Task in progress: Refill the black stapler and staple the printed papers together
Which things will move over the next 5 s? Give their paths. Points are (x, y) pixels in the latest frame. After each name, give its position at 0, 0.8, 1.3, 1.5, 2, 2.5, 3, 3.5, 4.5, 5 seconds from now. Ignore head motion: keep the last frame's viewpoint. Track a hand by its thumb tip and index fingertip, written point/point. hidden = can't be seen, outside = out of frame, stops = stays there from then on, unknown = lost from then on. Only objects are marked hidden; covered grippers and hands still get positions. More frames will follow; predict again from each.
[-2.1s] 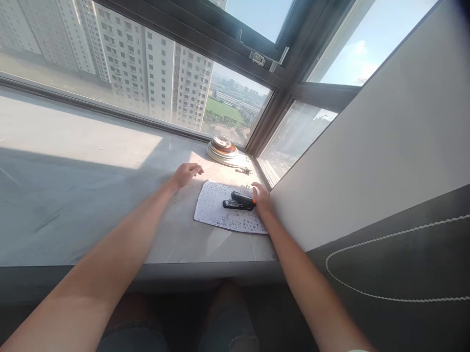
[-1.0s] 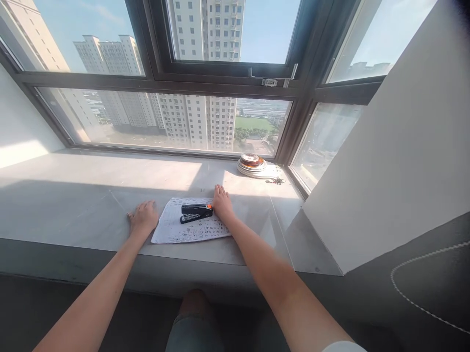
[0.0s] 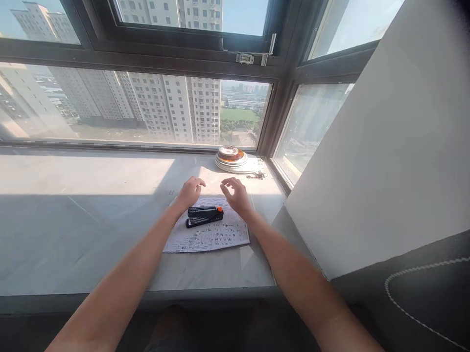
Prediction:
black stapler with orange button: (205, 215) (216, 203) (216, 203) (215, 203) (221, 180) (218, 183) (210, 207) (212, 210) stops
left hand: (199, 186)/(205, 188) (204, 192)/(209, 193) (197, 185)/(203, 185) (196, 183)/(203, 183) (195, 171)/(210, 178) (203, 181)/(207, 181) (207, 185)/(209, 182) (213, 191)/(214, 181) (215, 194)/(217, 185) (212, 189)/(212, 177)
right hand: (221, 188)/(218, 186) (224, 184)/(223, 196) (227, 184)/(224, 194) (214, 208)/(214, 201) (228, 184)/(218, 177) (224, 187)/(211, 185) (210, 214)/(208, 203) (213, 191)/(215, 194) (212, 193)/(210, 193) (221, 186)/(219, 185)

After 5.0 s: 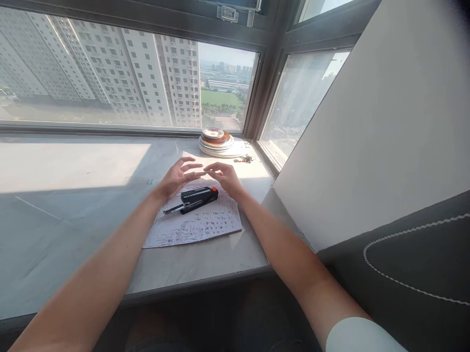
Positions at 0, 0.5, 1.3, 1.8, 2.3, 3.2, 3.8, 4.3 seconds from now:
black stapler with orange button: (199, 198) (199, 198) (198, 198) (199, 205) (206, 206) (208, 215) stops
small strip of staples: (203, 173) (220, 174) (242, 176) stops
small strip of staples: (149, 182) (149, 182) hidden hidden hidden hidden (168, 217) (165, 210)
left hand: (198, 174)/(197, 162) (190, 170)/(186, 160) (138, 198)/(149, 184) (150, 195)/(161, 190) (139, 191)/(134, 188) (125, 214)/(133, 213) (182, 211)/(183, 210) (166, 202)/(171, 208)
right hand: (207, 171)/(205, 171) (241, 175)/(241, 177) (207, 199)/(201, 189) (208, 208)/(199, 200) (219, 213)/(212, 199) (221, 221)/(213, 206) stops

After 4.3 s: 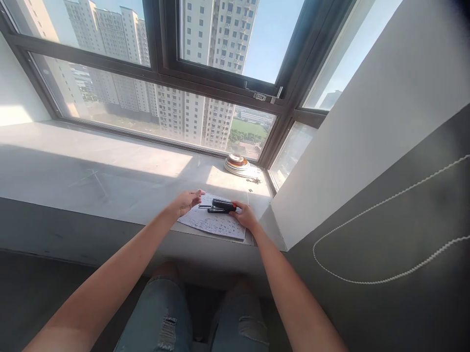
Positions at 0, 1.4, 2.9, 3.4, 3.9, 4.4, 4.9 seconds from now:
black stapler with orange button: (222, 206) (222, 206) (233, 201) (266, 220) (252, 223) (244, 215) (248, 211)
left hand: (202, 190)/(204, 194) (207, 206)/(208, 210) (203, 207)/(205, 199) stops
right hand: (230, 212)/(228, 203) (230, 211)/(228, 202) (238, 206)/(238, 199) (270, 227)/(273, 220) (254, 229)/(254, 220) (240, 217)/(238, 211) (242, 213)/(241, 209)

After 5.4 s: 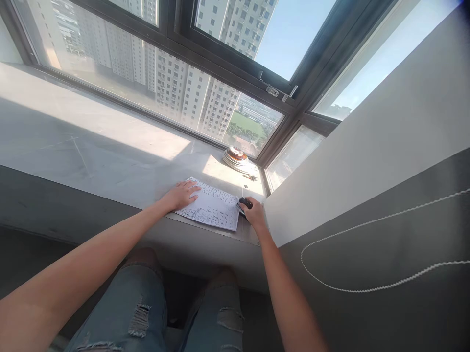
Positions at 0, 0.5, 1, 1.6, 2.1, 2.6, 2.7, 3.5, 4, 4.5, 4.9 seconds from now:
black stapler with orange button: (245, 204) (243, 205) (244, 204) (242, 203) (240, 205) (237, 204) (236, 203) (217, 199) (236, 207) (214, 206) (173, 192)
white printed papers: (210, 205) (210, 205) (210, 205) (210, 205) (210, 205) (209, 204) (208, 204) (200, 204) (219, 208) (195, 210) (152, 194)
left hand: (197, 196)/(200, 189) (197, 196)/(200, 189) (198, 196)/(200, 189) (197, 196)/(200, 189) (197, 196)/(200, 189) (197, 196)/(200, 189) (197, 196)/(200, 189) (190, 186)/(194, 187) unknown
right hand: (241, 203)/(241, 201) (239, 205)/(238, 201) (240, 203)/(239, 199) (239, 204)/(238, 198) (238, 206)/(236, 199) (236, 206)/(234, 201) (236, 206)/(234, 200) (219, 202)/(219, 193) (254, 196)/(249, 190) (222, 183)/(220, 178) (192, 175)/(188, 168)

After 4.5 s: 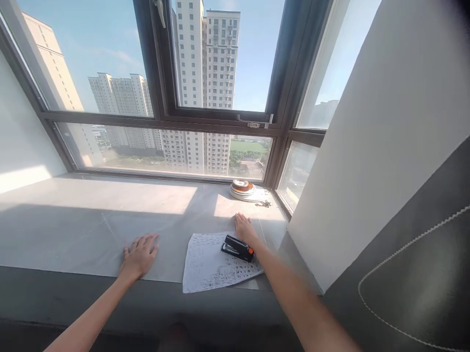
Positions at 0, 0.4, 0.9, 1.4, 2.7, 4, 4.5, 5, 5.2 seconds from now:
black stapler with orange button: (238, 249) (193, 246) (204, 250) (241, 245) (245, 248) (275, 252) (260, 244) (261, 238) (266, 235)
white printed papers: (219, 262) (173, 257) (184, 260) (223, 253) (228, 250) stops
left hand: (156, 245)/(158, 237) (143, 239)/(149, 238) (142, 240)/(148, 239) (183, 244)/(190, 236) (229, 251)/(229, 238) (239, 261)/(237, 247) (241, 265)/(240, 249) stops
right hand: (238, 222)/(235, 216) (207, 223)/(202, 216) (219, 227)/(213, 215) (249, 225)/(241, 221) (256, 252)/(260, 249) (279, 257)/(273, 245) (258, 247)/(252, 238) (260, 241)/(256, 233) (264, 238)/(260, 230)

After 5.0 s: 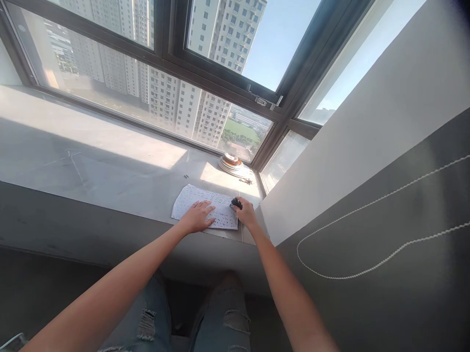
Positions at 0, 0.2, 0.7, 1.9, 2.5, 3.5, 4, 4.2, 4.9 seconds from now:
black stapler with orange button: (236, 203) (241, 202) (242, 202) (218, 205) (218, 206) (211, 199) (219, 199) (226, 199) (223, 202)
left hand: (214, 219)/(216, 208) (214, 219)/(216, 209) (214, 219)/(216, 209) (200, 205)/(202, 196) (199, 205)/(199, 191) (187, 192)/(200, 192) (183, 193)/(186, 193) (162, 183)/(165, 183) (172, 175)/(171, 174)
right hand: (235, 205)/(233, 199) (239, 204)/(237, 197) (241, 203)/(239, 197) (220, 205)/(218, 199) (235, 204)/(228, 204) (217, 209)/(206, 204) (226, 203)/(221, 198) (225, 201)/(228, 198) (223, 204)/(225, 200)

